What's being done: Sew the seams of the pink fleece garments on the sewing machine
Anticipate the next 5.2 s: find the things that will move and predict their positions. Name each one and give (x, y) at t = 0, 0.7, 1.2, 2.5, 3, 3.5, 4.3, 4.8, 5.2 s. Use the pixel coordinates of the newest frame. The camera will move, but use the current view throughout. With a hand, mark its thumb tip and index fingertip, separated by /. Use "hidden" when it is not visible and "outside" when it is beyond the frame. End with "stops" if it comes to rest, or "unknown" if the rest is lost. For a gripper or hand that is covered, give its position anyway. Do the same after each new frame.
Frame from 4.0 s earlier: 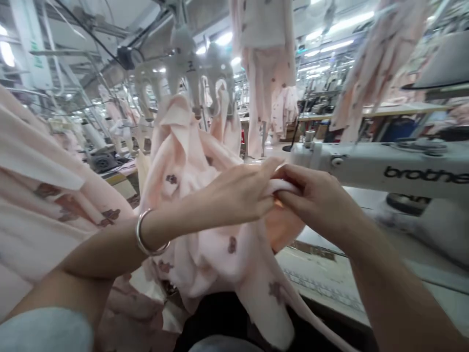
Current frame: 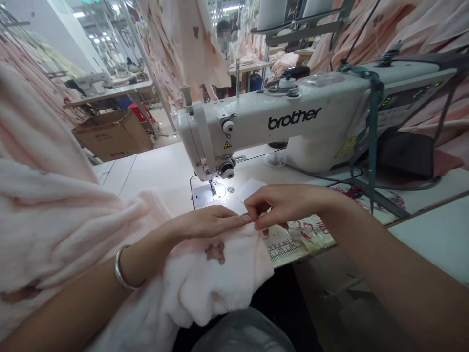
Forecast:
pink fleece garment with bear print: (110, 244) (112, 234) (93, 239) (103, 227) (99, 224) (95, 232) (93, 224) (102, 220) (102, 220)
left hand: (252, 220)/(238, 237) (256, 231)/(242, 239) (234, 230)/(228, 235) (210, 193)/(203, 198) (210, 191)/(206, 197) (207, 186)/(206, 191) (206, 187)/(207, 192) (206, 187)/(206, 190) (201, 183)/(204, 185)
right hand: (262, 229)/(263, 225) (265, 226)/(265, 226) (242, 228)/(241, 226) (216, 187)/(224, 190) unknown

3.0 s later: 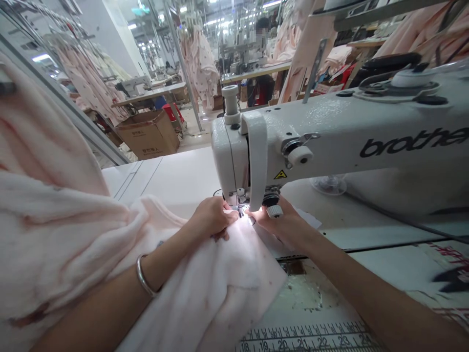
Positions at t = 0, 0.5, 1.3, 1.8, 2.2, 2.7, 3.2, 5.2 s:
pink fleece garment with bear print: (110, 244) (107, 249) (103, 247) (112, 242) (115, 238) (94, 245) outside outside
left hand: (237, 216)/(231, 222) (232, 209)/(230, 214) (232, 211)/(232, 215) (231, 208)/(230, 212) (225, 203)/(228, 204) (226, 202)/(223, 204) outside unknown

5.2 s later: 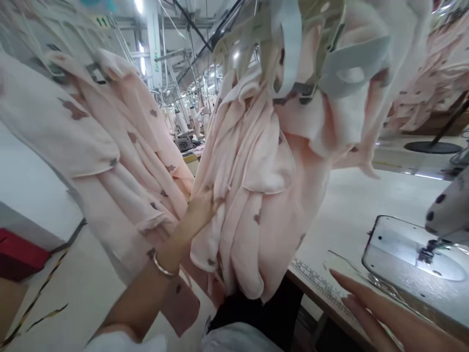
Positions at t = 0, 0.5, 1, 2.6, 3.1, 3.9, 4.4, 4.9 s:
pink fleece garment with bear print: (249, 191) (220, 179) (271, 202) (247, 192) (272, 206) (292, 200) (296, 201) (303, 203)
left hand: (215, 188)/(209, 192) (160, 39)/(158, 92) (290, 196)/(312, 149) unknown

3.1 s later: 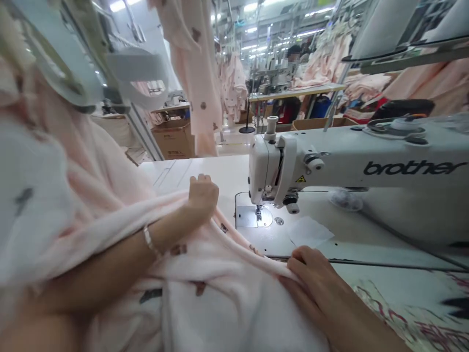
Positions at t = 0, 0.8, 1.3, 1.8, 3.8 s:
pink fleece garment with bear print: (147, 254) (165, 233) (163, 237) (170, 237) (162, 230)
left hand: (216, 199)/(213, 199) (239, 266)/(231, 268) (274, 296)/(270, 278) (282, 285)/(277, 286) (256, 212)/(246, 215)
right hand: (286, 271)/(293, 285) (305, 301)/(302, 308) (296, 293)/(302, 297) (302, 289)/(303, 287) unknown

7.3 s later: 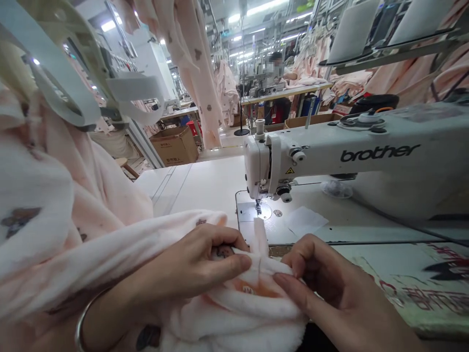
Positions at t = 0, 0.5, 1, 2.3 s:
pink fleece garment with bear print: (125, 249) (118, 241) (135, 229) (163, 244)
left hand: (250, 257)/(243, 273) (225, 220)/(228, 225) (242, 233)/(246, 235) (288, 261)/(285, 254)
right hand: (284, 268)/(295, 279) (320, 227)/(316, 226) (255, 249)/(255, 254) (302, 257)/(307, 272)

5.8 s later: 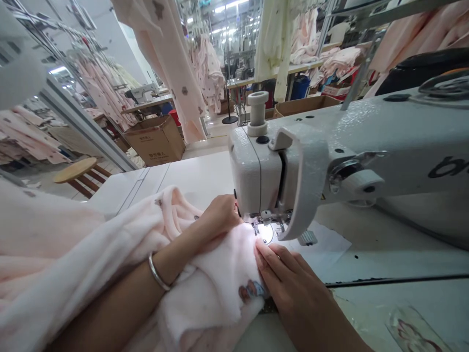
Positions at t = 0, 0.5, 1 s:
pink fleece garment with bear print: (128, 259) (149, 251) (111, 282)
right hand: (273, 274)/(253, 251) (257, 279)/(245, 247) (245, 292)/(238, 263)

